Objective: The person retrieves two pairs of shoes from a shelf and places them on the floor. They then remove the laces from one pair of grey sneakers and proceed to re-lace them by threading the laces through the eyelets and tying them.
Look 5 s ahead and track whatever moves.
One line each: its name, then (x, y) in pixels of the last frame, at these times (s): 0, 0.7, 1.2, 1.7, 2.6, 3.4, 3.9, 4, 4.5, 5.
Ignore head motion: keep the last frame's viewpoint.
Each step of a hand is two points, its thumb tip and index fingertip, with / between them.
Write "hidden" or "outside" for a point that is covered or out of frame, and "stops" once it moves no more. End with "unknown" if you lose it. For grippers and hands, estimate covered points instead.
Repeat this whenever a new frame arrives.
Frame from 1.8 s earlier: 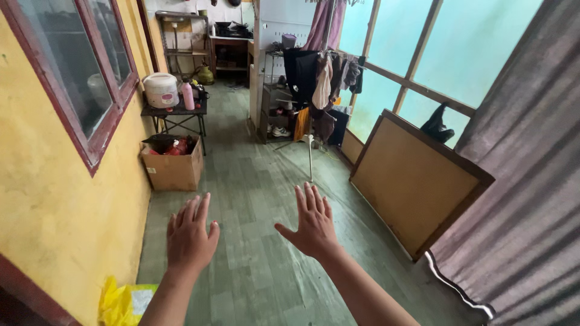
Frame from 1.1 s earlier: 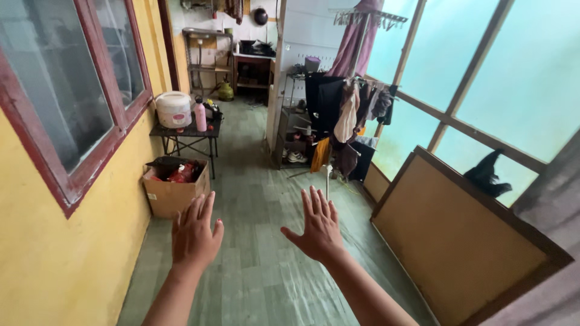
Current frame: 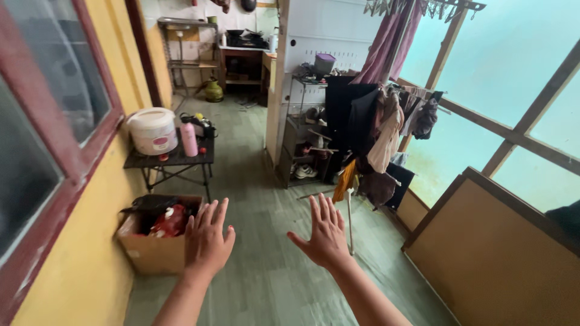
grey sneaker: hidden (316, 117) (316, 117) (316, 117) (316, 117) (327, 137) (324, 130) (324, 126) (321, 114) (312, 110)
grey sneaker: hidden (329, 119) (329, 119) (329, 119) (329, 119) (338, 123) (335, 120) (333, 120) (334, 110) (324, 107)
left hand: (231, 227)/(223, 198) (256, 167)/(251, 146) (267, 139)/(267, 123) (281, 126)/(282, 113) (318, 132)/(321, 121) (328, 143)/(328, 140) (324, 133)/(323, 131) (323, 130)/(323, 128) (322, 124)/(322, 118) (313, 118)/(314, 111)
right hand: (290, 235)/(314, 195) (294, 176)/(311, 149) (293, 148)/(308, 129) (300, 135)/(311, 118) (322, 141)/(332, 130) (341, 136)/(342, 132) (340, 130)/(343, 128) (339, 129)/(342, 128) (335, 123)/(338, 123) (328, 119)/(331, 119)

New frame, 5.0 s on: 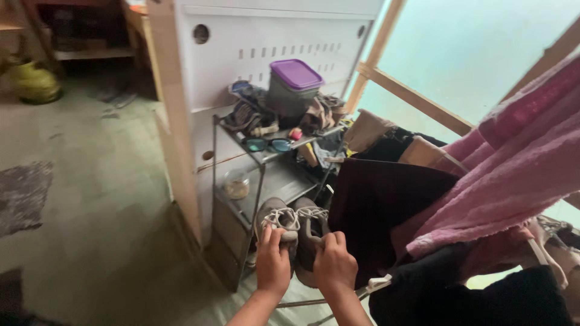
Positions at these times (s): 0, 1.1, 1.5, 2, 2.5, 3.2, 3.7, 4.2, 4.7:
grey sneaker: (276, 228) outside outside outside outside (223, 322) (222, 300) (231, 294) (239, 289)
grey sneaker: (311, 235) outside outside outside outside (264, 309) (261, 299) (272, 293) (279, 288)
off-white shoelace: (279, 218) outside outside hidden hidden hidden (224, 288) hidden hidden
left hand: (283, 246)/(284, 233) outside outside outside outside/(245, 315) (254, 307)/(256, 295) (255, 302)/(255, 292) (266, 293)/(262, 286) (272, 292)/(269, 283)
right hand: (318, 247)/(324, 246) outside outside outside outside (275, 275)/(277, 271) (274, 267)/(280, 260) (286, 251)/(290, 243) (303, 245)/(301, 237)

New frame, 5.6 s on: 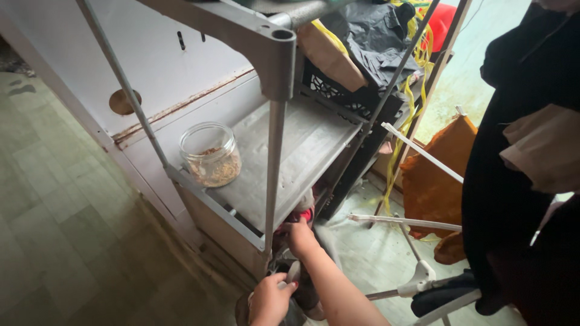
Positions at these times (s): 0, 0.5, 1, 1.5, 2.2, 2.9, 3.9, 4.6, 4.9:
grey sneaker: (248, 310) (265, 318) outside outside outside outside hidden hidden hidden
grey sneaker: (306, 290) (304, 298) (312, 319) outside outside outside hidden hidden hidden
pair of red shoes: (295, 220) (295, 223) (303, 239) (320, 284) outside hidden hidden hidden hidden
off-white shoelace: hidden hidden (246, 316) outside outside outside hidden hidden hidden
left hand: (295, 285)/(288, 278) (295, 288)/(287, 284) (299, 320)/(291, 311) outside outside outside unknown
right hand: (287, 236)/(278, 227) (283, 240)/(278, 223) (303, 247)/(306, 234) (331, 283)/(333, 270) outside outside unknown

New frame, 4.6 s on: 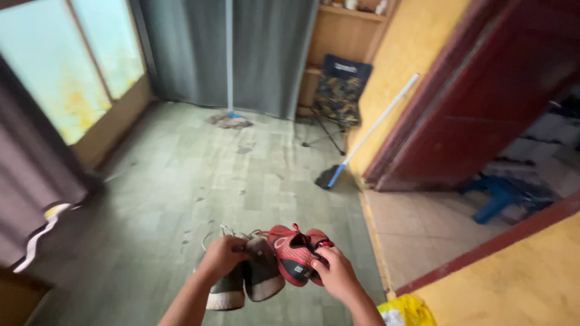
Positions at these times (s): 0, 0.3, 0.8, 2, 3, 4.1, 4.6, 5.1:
grey sneaker: (222, 279) (254, 247) (287, 209) (309, 153) (305, 148) (264, 159) (257, 166) (253, 168)
grey sneaker: (260, 269) (287, 240) (315, 203) (334, 144) (327, 141) (283, 138) (276, 144) (271, 145)
pair of red shoes: (301, 254) (322, 236) (345, 201) (358, 144) (352, 139) (301, 131) (288, 135) (280, 142)
off-white shoelace: (217, 235) (251, 212) (285, 180) (307, 135) (307, 132) (249, 146) (241, 156) (241, 161)
left hand: (249, 257)/(245, 251) (274, 232)/(274, 226) (303, 200)/(301, 196) (322, 149)/(322, 144) (317, 149)/(318, 145) (270, 151)/(265, 149) (265, 158)/(260, 157) (263, 162)/(261, 159)
right hand: (314, 262)/(318, 251) (334, 246)/(336, 238) (352, 210)/(355, 204) (364, 153)/(366, 152) (358, 152)/(360, 152) (303, 140)/(301, 137) (292, 144)/(290, 142) (287, 151)/(285, 149)

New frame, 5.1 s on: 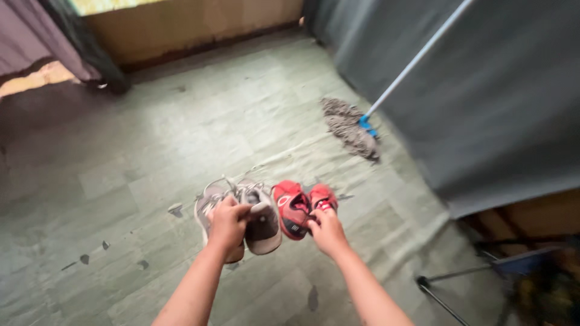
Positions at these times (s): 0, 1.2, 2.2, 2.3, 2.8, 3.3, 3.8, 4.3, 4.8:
grey sneaker: (217, 220) (164, 228) (169, 232) (172, 235) (170, 247) (168, 251) (173, 245) stops
grey sneaker: (259, 216) (164, 220) (155, 222) (148, 220) stops
pair of red shoes: (304, 208) (231, 200) (189, 202) stops
off-white shoelace: (217, 193) (169, 222) (169, 222) (172, 223) (171, 236) (176, 232) stops
left hand: (249, 218)/(251, 210) (207, 257)/(207, 242) (173, 242)/(161, 234) (178, 240)/(161, 230) (166, 258)/(161, 247) (177, 228)/(179, 226) (166, 225)/(171, 226) (159, 221)/(164, 219) (91, 231)/(99, 224)
right hand: (311, 223)/(313, 216) (261, 233)/(257, 227) (207, 229)/(207, 226) (196, 232)/(195, 225) (187, 235)/(190, 230) (185, 230)/(184, 227) (194, 229)/(197, 225) (201, 227)/(200, 225) (252, 177)/(255, 173)

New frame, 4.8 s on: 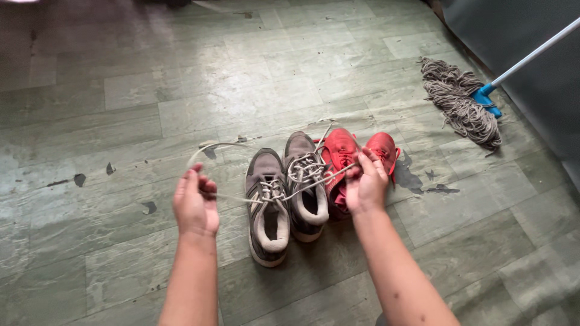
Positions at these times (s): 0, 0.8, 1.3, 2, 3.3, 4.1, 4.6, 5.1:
left hand: (191, 169)/(197, 164) (256, 212)/(254, 201) (261, 218)/(252, 206) (265, 216)/(259, 213) (261, 207)/(256, 208) (262, 208)/(257, 209) (266, 209)/(260, 209) (266, 210)/(261, 211)
right hand: (362, 154)/(365, 150) (275, 210)/(279, 203) (279, 201)/(285, 198) (287, 200)/(292, 202) (294, 176)/(292, 182) (324, 154)/(323, 159) (301, 190)/(285, 175) (297, 188)/(294, 186)

